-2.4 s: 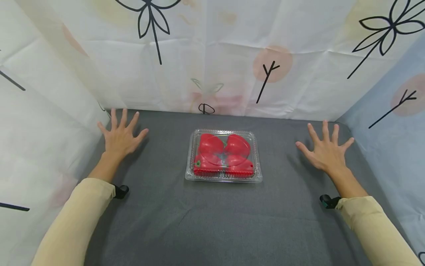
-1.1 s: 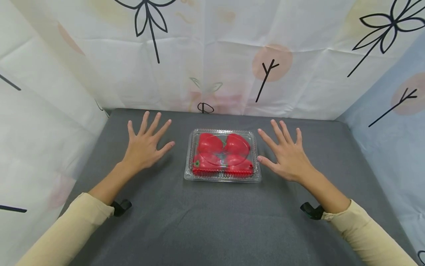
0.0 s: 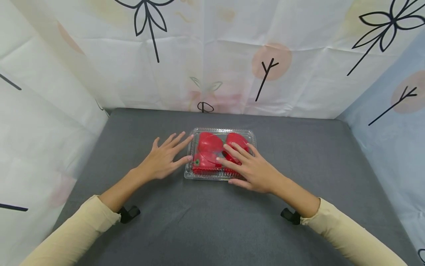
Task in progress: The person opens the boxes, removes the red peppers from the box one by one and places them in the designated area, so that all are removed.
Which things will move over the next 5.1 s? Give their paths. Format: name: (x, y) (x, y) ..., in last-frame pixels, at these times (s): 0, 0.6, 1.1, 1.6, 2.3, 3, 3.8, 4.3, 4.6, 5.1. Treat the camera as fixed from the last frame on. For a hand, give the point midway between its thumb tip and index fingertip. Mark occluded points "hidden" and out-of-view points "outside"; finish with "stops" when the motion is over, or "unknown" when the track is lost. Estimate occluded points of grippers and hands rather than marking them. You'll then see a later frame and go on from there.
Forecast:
left hand: (190, 148) (189, 148) (183, 151) (183, 155) (183, 157) (184, 160) (185, 163) (185, 164) (186, 167) (186, 172)
right hand: (223, 172) (215, 184) (210, 185) (206, 183) (201, 180) stops

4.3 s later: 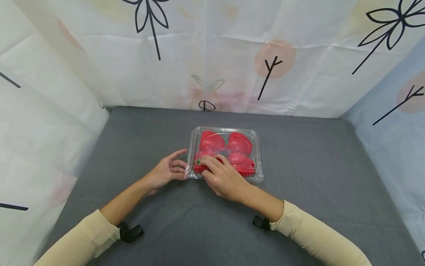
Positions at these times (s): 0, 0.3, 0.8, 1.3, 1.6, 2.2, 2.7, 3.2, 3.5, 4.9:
right hand: (202, 180) (202, 180) (202, 179) (202, 179) (202, 178) (201, 177) (219, 168) (239, 159) (239, 161) (245, 162)

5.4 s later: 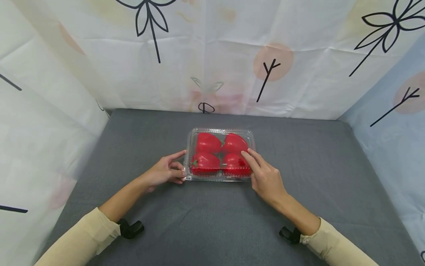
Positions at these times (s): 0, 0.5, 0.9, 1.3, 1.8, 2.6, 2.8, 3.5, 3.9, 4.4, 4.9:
right hand: (246, 163) (248, 162) (253, 156) (261, 144) (257, 128) (251, 128) (251, 130) (249, 135) (237, 146) (233, 159) (234, 165)

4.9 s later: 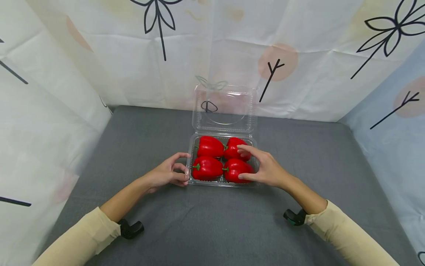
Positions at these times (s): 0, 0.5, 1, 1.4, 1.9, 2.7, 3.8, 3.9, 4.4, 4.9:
red bell pepper: (238, 171) (238, 171) (238, 171) (238, 171) (238, 171) (238, 171) (238, 170) (239, 170) (245, 165) (253, 161)
right hand: (237, 163) (237, 168) (237, 169) (236, 170) (237, 171) (238, 171) (237, 169) (237, 169) (244, 164) (253, 160)

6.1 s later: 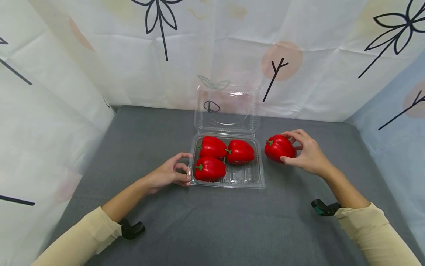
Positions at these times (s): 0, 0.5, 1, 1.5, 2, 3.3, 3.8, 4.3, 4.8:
red bell pepper: (280, 149) (294, 145) (305, 145) (313, 147) (314, 146) stops
right hand: (282, 147) (297, 144) (308, 142) (318, 142) (319, 142) (272, 137) (254, 144) (245, 149) (242, 149)

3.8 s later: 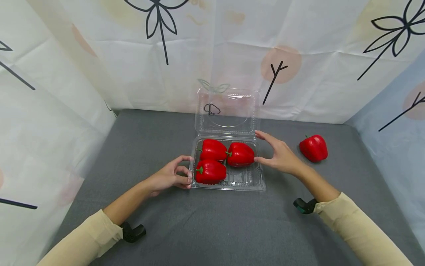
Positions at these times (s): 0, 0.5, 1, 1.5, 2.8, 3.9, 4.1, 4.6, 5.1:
red bell pepper: (241, 155) (241, 155) (241, 155) (241, 155) (242, 152) (272, 145) (278, 144) (287, 145) (289, 148)
right hand: (255, 146) (245, 151) (242, 151) (241, 152) (243, 151) (276, 145) (283, 145) (291, 146) (292, 148)

